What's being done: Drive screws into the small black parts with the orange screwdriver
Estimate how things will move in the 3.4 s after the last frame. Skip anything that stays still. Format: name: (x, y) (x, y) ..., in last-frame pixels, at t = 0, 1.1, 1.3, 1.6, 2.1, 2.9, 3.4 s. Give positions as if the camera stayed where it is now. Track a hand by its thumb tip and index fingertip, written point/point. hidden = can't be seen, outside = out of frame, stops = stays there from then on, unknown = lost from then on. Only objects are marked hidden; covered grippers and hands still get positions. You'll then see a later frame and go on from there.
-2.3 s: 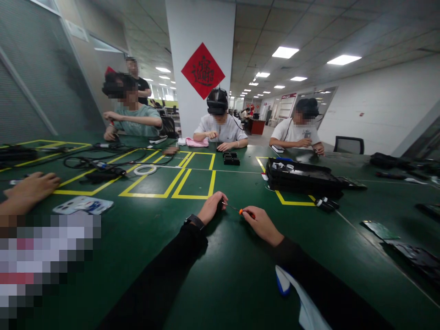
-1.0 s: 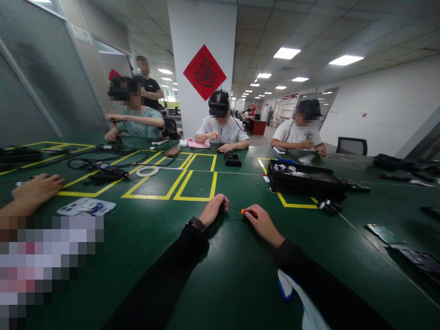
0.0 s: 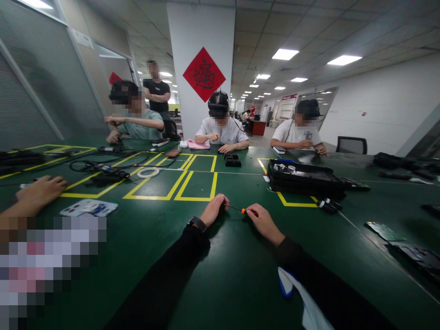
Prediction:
left hand: (224, 195)/(230, 203) (223, 195)/(230, 203) (226, 197)/(230, 203) (230, 202)/(229, 203) stops

